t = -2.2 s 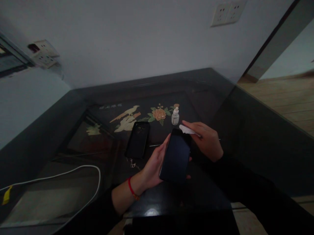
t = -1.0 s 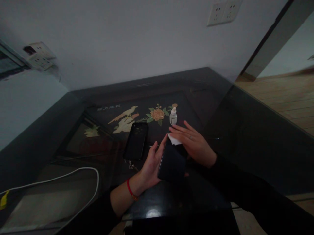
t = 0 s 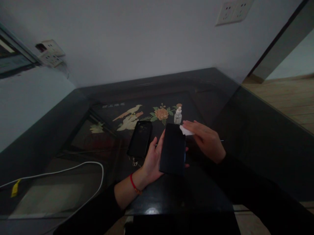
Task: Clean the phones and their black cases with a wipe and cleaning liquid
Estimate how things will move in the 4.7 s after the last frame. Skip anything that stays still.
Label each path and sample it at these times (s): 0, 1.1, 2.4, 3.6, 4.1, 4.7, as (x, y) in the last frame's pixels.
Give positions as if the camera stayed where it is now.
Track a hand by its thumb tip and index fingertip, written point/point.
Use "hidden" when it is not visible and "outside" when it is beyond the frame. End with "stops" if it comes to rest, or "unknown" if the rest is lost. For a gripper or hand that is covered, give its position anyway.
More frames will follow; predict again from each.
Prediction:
dark blue smartphone: (173, 149) (176, 155) (175, 148) (170, 147) stops
white wipe: (186, 131) (172, 149) (170, 167) (184, 135) (187, 132) (185, 142)
left hand: (158, 136)/(168, 129) (160, 138)/(173, 134) (159, 136)/(170, 131) (156, 135)/(165, 128) stops
right hand: (191, 134)/(178, 128) (179, 145)/(167, 142) (176, 162)/(164, 160) (191, 137)/(179, 132) (192, 136)/(180, 130) (190, 146)/(178, 140)

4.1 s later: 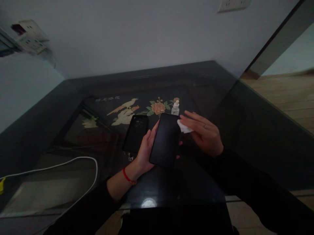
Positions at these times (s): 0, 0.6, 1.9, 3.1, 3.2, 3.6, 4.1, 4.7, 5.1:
dark blue smartphone: (166, 140) (167, 141) (164, 140) (167, 140) (166, 139) (175, 148) (175, 151) (175, 148) (173, 145)
white wipe: (184, 127) (182, 137) (169, 182) (178, 167) (181, 162) (172, 147) (176, 142) (194, 130) (196, 125)
left hand: (152, 128)/(160, 121) (154, 131)/(162, 122) (152, 129)/(161, 122) (152, 128)/(164, 122) (151, 127)/(162, 121) (157, 132)/(172, 129) (160, 134)/(176, 132) (159, 133)/(173, 127) (156, 131)/(169, 124)
right hand: (190, 131)/(177, 124) (187, 141)/(175, 134) (175, 173)/(164, 169) (178, 167)/(170, 165) (181, 163)/(173, 161) (179, 147)/(166, 144) (180, 146)/(169, 142) (195, 128)/(185, 125) (198, 126)/(188, 123)

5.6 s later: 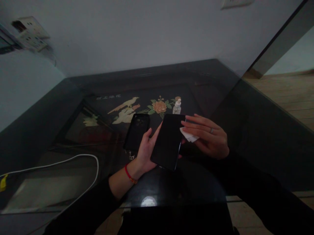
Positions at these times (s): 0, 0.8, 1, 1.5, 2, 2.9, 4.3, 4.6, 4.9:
dark blue smartphone: (169, 142) (167, 141) (165, 148) (170, 156) (175, 157) (176, 156) (168, 146) (167, 145) (169, 146)
white wipe: (189, 135) (186, 133) (178, 141) (189, 122) (177, 136) (168, 147) (183, 130) stops
left hand: (153, 129)/(165, 122) (160, 131)/(174, 133) (159, 132)/(178, 144) (160, 135)/(180, 138) (165, 136)/(173, 130) (161, 135)/(175, 132) (152, 128)/(162, 121) (152, 127)/(161, 120) (155, 128)/(162, 121)
right hand: (191, 139)/(179, 135) (189, 134)/(178, 128) (185, 140)/(172, 136) (194, 124)/(184, 118) (183, 135)/(171, 131) (174, 147)/(162, 144) (186, 133)/(181, 121) (189, 133)/(177, 124) (188, 131)/(178, 122)

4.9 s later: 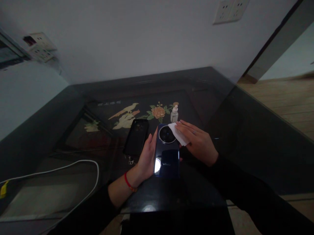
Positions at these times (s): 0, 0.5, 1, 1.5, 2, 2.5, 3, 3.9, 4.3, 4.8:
dark blue smartphone: (167, 151) (166, 150) (165, 149) (171, 153) (170, 152) (165, 148) (161, 145) (164, 147) (161, 145) (166, 148)
white wipe: (179, 134) (181, 134) (178, 145) (166, 162) (170, 156) (171, 160) (172, 161) (165, 170) (175, 172) (163, 163)
left hand: (154, 133)/(160, 127) (152, 133)/(160, 126) (150, 133)/(160, 127) (154, 136)/(164, 130) (153, 135)/(162, 130) (150, 133)/(160, 127) (147, 130)/(158, 123) (152, 135)/(162, 128) (148, 133)/(160, 125) (152, 136)/(161, 128)
right hand: (185, 136)/(175, 127) (185, 136)/(174, 129) (181, 143)/(169, 137) (170, 159)/(159, 153) (172, 159)/(160, 154) (172, 160)/(161, 155) (176, 162)/(164, 156) (171, 171)/(157, 165) (181, 179)/(165, 167) (170, 165)/(156, 160)

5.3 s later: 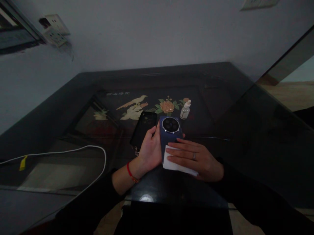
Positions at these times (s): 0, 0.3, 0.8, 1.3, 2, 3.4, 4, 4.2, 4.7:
dark blue smartphone: (172, 140) (173, 143) (179, 151) (181, 155) (179, 153) (179, 154) (178, 153) (176, 151) (175, 150)
white wipe: (178, 164) (196, 145) (202, 132) (194, 137) (202, 130) (185, 138) (193, 136) (186, 151) (193, 151)
left hand: (158, 127)/(168, 118) (162, 129)/(173, 121) (172, 137)/(176, 123) (175, 142)/(176, 127) (171, 135)/(187, 135) (171, 136)/(184, 132) (169, 135)/(180, 129) (167, 133)/(178, 128) (164, 133)/(176, 127)
right hand: (182, 168)/(168, 159) (196, 146)/(184, 140) (205, 133)/(192, 124) (195, 139)/(182, 129) (204, 134)/(192, 123) (190, 143)/(178, 133) (197, 139)/(185, 128) (189, 156)/(176, 146) (195, 154)/(183, 143)

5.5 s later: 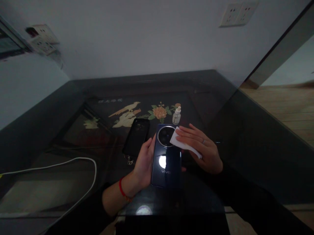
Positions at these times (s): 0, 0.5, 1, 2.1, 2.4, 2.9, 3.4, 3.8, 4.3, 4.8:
dark blue smartphone: (167, 155) (165, 154) (174, 162) (171, 161) (166, 155) (164, 154) (175, 165) (165, 154) (171, 164) (169, 159)
white wipe: (184, 144) (187, 147) (176, 155) (189, 142) (193, 147) (186, 149) (175, 156) (190, 144) (176, 157) (185, 139)
left hand: (154, 138)/(166, 131) (153, 137)/(164, 130) (162, 140)/(173, 134) (162, 141)/(167, 131) (155, 137)/(166, 131) (154, 136)/(165, 131) (165, 141)/(177, 137) (153, 135)/(166, 130) (160, 140)/(169, 134) (157, 138)/(167, 132)
right hand: (188, 147)/(175, 138) (189, 153)/(176, 143) (180, 157)/(168, 149) (190, 144)/(180, 136) (192, 146)/(181, 139) (186, 154)/(176, 145) (179, 158)/(166, 151) (191, 146)/(180, 138) (182, 159)/(168, 149) (186, 146)/(174, 136)

